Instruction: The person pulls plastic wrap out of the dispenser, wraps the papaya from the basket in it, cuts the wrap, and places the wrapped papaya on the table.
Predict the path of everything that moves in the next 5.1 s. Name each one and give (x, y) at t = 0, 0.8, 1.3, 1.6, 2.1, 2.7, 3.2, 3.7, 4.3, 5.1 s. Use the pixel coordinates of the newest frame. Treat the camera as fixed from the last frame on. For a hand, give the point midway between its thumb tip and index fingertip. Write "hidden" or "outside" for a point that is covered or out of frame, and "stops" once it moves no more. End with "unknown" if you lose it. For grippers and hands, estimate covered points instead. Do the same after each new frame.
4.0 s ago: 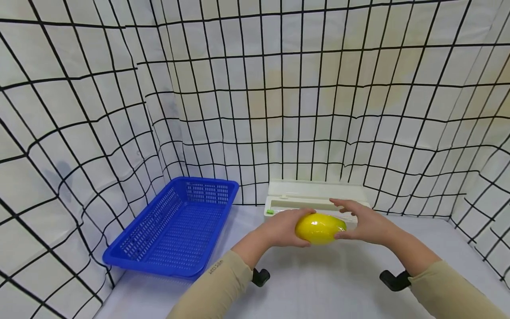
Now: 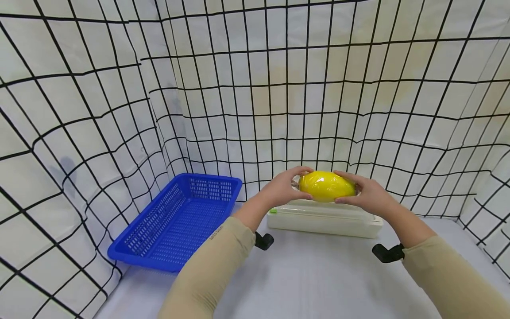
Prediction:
yellow papaya: (327, 186) (328, 170) (330, 175) (330, 189) (327, 230) (325, 238) (324, 238) (323, 236) (322, 229) (326, 222)
clear plastic wrap sheet: (326, 191) (327, 177) (329, 181) (329, 192) (325, 226) (325, 232) (324, 232) (324, 231) (323, 225) (326, 220)
left hand: (304, 184) (304, 168) (305, 173) (305, 186) (297, 224) (304, 239) (305, 239) (304, 235) (303, 225) (307, 222)
right hand: (324, 185) (325, 168) (327, 174) (328, 188) (325, 228) (323, 234) (322, 232) (324, 229) (316, 229) (318, 219)

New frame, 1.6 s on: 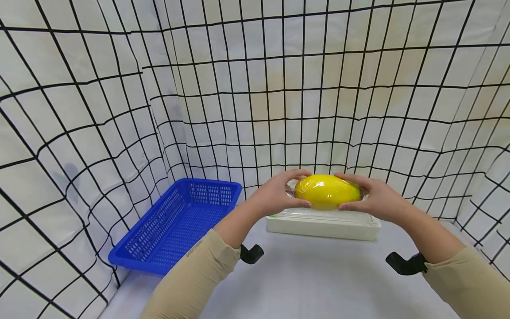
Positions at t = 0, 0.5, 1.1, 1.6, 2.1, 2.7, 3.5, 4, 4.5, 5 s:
yellow papaya: (327, 191) (325, 232) (323, 240) (322, 241) (322, 238) (321, 231) (324, 224) (322, 224) (321, 221) (321, 213)
clear plastic wrap sheet: (326, 195) (323, 228) (323, 234) (323, 234) (322, 233) (321, 227) (324, 222) (322, 222) (321, 220) (321, 213)
left hand: (303, 189) (296, 226) (302, 241) (303, 241) (303, 237) (302, 227) (306, 224) (303, 225) (303, 219) (298, 213)
right hand: (325, 191) (323, 230) (321, 236) (320, 234) (322, 231) (314, 231) (316, 221) (321, 218) (319, 222) (320, 214)

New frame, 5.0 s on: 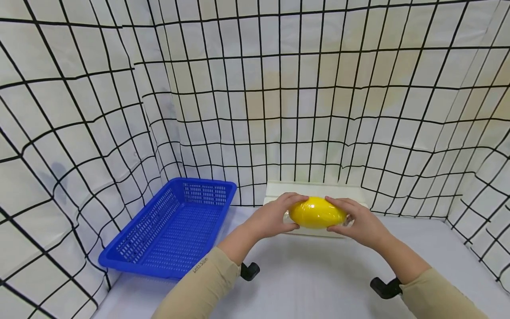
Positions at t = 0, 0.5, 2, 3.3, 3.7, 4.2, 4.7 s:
yellow papaya: (317, 213) (319, 197) (322, 214) (313, 256) (314, 256) (313, 260) (313, 261)
clear plastic wrap sheet: (317, 213) (319, 200) (319, 222) (315, 249) (316, 251) (312, 253) (310, 254)
left hand: (294, 212) (296, 196) (298, 212) (290, 249) (289, 251) (284, 250) (264, 227)
right hand: (315, 214) (318, 197) (321, 214) (310, 254) stops

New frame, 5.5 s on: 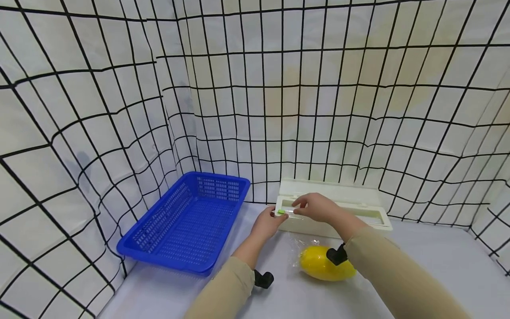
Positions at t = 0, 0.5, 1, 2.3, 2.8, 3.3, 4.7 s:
green slide cutter: (281, 212) (279, 211) (282, 212) (301, 214) (328, 217) (336, 218) (380, 224)
right hand: (283, 210) (271, 212) (275, 212) (293, 215) (318, 217) (327, 219) (367, 225)

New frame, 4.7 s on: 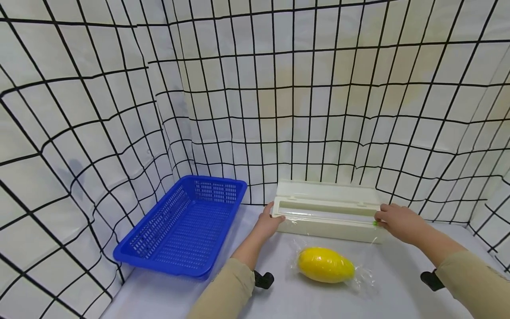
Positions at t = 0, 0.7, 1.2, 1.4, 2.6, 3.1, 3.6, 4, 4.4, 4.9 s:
clear plastic wrap sheet: (328, 253) (328, 253) (328, 251) (328, 251) (329, 257) (330, 261) (332, 267) stops
left hand: (269, 208) (269, 208) (273, 208) (276, 212) (277, 220) (277, 228) (276, 243) (274, 253) (272, 256) (270, 253)
right hand: (364, 225) (374, 226) (359, 225) (359, 227) (363, 236) (370, 250) (379, 271) (375, 289) (371, 290) (367, 289)

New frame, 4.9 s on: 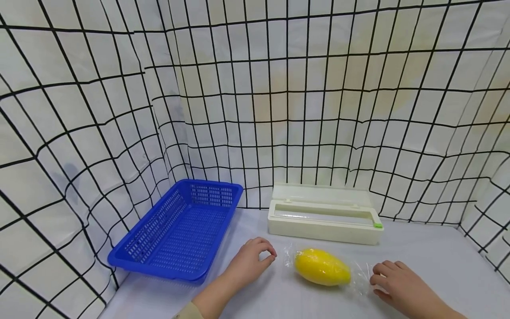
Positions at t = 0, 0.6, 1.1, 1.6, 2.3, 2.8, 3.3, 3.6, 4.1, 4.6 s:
yellow papaya: (322, 268) (322, 268) (322, 270) (321, 271) (317, 273) (315, 272) stops
clear plastic wrap sheet: (325, 269) (325, 270) (321, 269) (317, 272) (314, 277) stops
left hand: (266, 256) (280, 240) (299, 250) (297, 258) (290, 270) (294, 256) (297, 262) (293, 266) (288, 264) (290, 293)
right hand: (362, 290) (354, 285) (329, 281) (329, 273) (319, 258) (323, 269) (315, 269) (312, 266) (314, 269) (319, 302)

